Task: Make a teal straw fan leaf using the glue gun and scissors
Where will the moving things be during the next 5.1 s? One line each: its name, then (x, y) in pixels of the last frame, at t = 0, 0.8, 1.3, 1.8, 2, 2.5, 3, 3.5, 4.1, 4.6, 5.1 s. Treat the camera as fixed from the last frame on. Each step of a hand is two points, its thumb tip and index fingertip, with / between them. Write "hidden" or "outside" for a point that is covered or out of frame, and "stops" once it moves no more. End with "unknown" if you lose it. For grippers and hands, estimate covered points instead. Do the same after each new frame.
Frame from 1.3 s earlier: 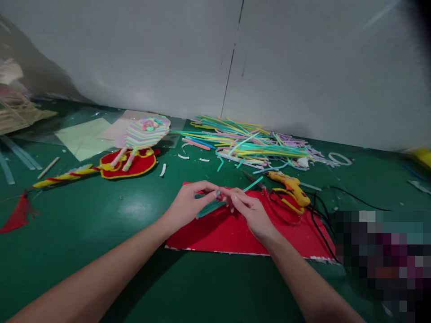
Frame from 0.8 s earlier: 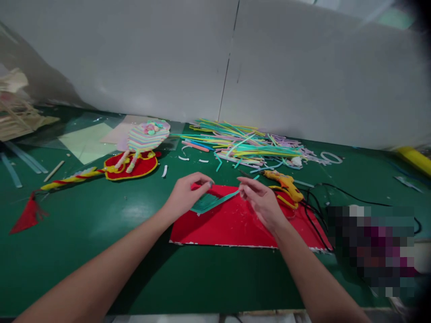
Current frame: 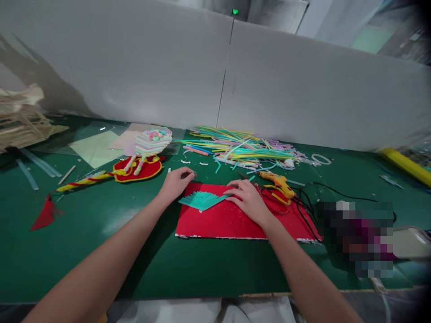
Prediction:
teal straw fan leaf: (201, 201) (220, 174) (202, 178) (193, 173) (196, 169) (203, 156) (189, 140) (207, 157) stops
red and yellow scissors: (273, 196) (273, 196) (273, 196) (263, 191) (262, 190) (262, 182) (251, 192) (252, 192) (250, 193) stops
left hand: (195, 174)/(195, 177) (200, 166)/(209, 180) (209, 179)/(201, 183) (203, 174)/(197, 175) (204, 171)/(196, 175) (210, 158)/(205, 160) (198, 141)/(194, 145) (217, 157)/(213, 161) (215, 159)/(214, 159) stops
right hand: (228, 197)/(224, 195) (245, 181)/(242, 181) (263, 176)/(261, 168) (268, 195)/(269, 193) (269, 200)/(269, 193) (251, 178)/(256, 187) (242, 191)/(248, 198) (241, 190)/(246, 200) (240, 190)/(247, 203) (239, 193)/(242, 202) (239, 192)/(245, 204)

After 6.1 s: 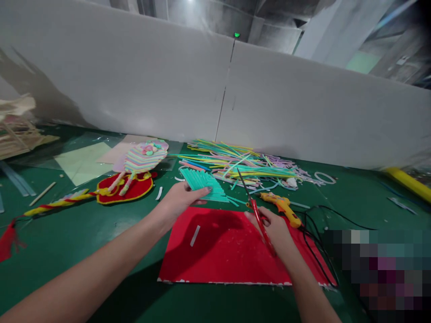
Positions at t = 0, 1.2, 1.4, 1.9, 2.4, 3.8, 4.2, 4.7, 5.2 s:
teal straw fan leaf: (203, 184) (215, 211) (206, 220) (199, 229) (203, 230) (195, 225) stops
red and yellow scissors: (257, 215) (250, 213) (241, 217) (247, 222) stops
yellow-orange glue gun: (283, 205) (283, 205) (283, 205) (282, 204) (281, 187) (247, 204) stops
left hand: (213, 188)/(211, 186) (223, 211)/(219, 210) (209, 222)/(204, 216) (182, 222)/(173, 239) (199, 213)/(195, 218) (208, 222)/(210, 221) stops
right hand: (246, 215)/(251, 223) (238, 224)/(236, 226) (240, 216)/(237, 217) (282, 204)/(286, 208) (282, 193)/(285, 192) (246, 216)/(253, 206) (247, 217)/(253, 208) stops

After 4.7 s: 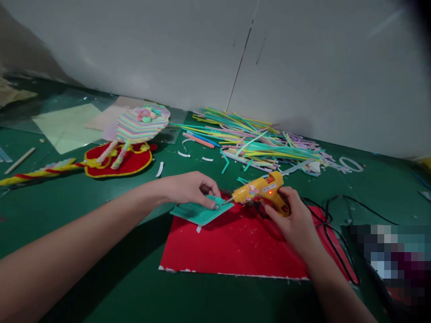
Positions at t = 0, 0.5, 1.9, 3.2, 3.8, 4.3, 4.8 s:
teal straw fan leaf: (201, 212) (201, 212) (202, 211) (222, 224) stops
yellow-orange glue gun: (264, 190) (263, 190) (276, 183) (286, 189) stops
left hand: (219, 210)/(217, 205) (218, 210)/(218, 205) (219, 209)/(219, 205) (243, 208)/(241, 211) stops
right hand: (265, 204)/(271, 195) (267, 203)/(272, 196) (269, 197)/(282, 186) (248, 212)/(248, 212) stops

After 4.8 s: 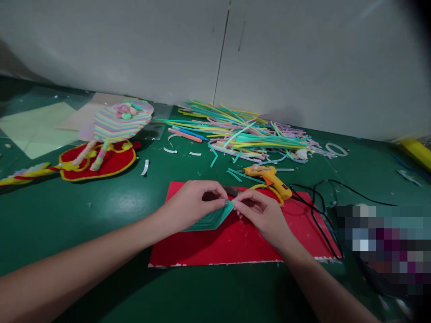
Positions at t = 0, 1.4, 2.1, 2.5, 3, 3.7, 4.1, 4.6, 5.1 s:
teal straw fan leaf: (209, 218) (209, 219) (210, 216) (210, 218) (210, 219) (208, 219) (205, 214) (200, 212) (199, 210)
yellow-orange glue gun: (269, 178) (269, 178) (269, 178) (269, 178) (269, 178) (269, 178) (267, 176) (289, 172) (290, 174)
left hand: (228, 201)/(229, 204) (227, 202)/(228, 205) (228, 201)/(228, 203) (230, 203)/(232, 202) (229, 202)/(232, 204) (228, 200)/(230, 203) (224, 196)/(224, 198) (221, 192)/(221, 195) (220, 191)/(220, 194)
right hand: (234, 204)/(235, 204) (236, 205)/(235, 208) (237, 204)/(233, 207) (236, 204)/(234, 210) (235, 205)/(234, 211) (250, 192)/(245, 191) (273, 181)/(274, 184) (295, 177)/(296, 180) (267, 181)/(265, 184)

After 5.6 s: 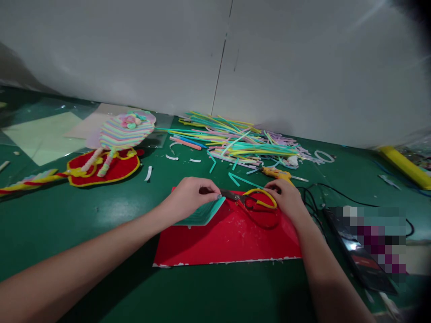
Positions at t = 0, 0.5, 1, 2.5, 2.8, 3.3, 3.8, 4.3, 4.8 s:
teal straw length: (249, 183) (270, 167) (247, 193) (234, 178) (209, 217) (205, 237) (198, 235) (205, 234) (209, 229)
left hand: (220, 195)/(220, 198) (220, 196)/(219, 199) (218, 201)/(219, 203) (206, 188)/(209, 190) (176, 201)/(181, 205) (177, 231)/(184, 216) (207, 282)/(209, 240) (219, 274)/(207, 232) (218, 272)/(208, 231)
right hand: (264, 187)/(266, 189) (266, 186)/(269, 190) (255, 208)/(258, 214) (251, 193)/(249, 193) (237, 213)/(235, 213) (232, 229)/(232, 232) (228, 228)/(227, 228) (229, 230)/(227, 223) (233, 211)/(229, 208)

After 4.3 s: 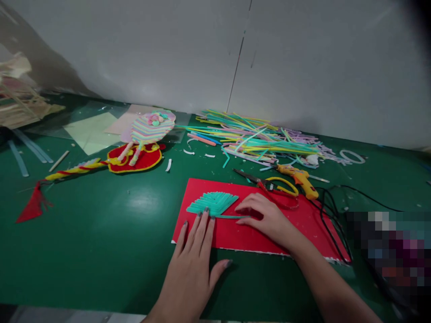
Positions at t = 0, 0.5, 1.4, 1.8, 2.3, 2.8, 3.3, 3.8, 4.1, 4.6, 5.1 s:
right hand: (239, 220)/(237, 213) (244, 203)/(240, 200) (239, 200)/(240, 197) (239, 201)/(240, 199) (233, 215)/(232, 212) (224, 214)/(223, 215) (225, 215)/(222, 217) (225, 212)/(222, 215) (243, 202)/(236, 205) (242, 203)/(233, 196) (242, 200)/(238, 195)

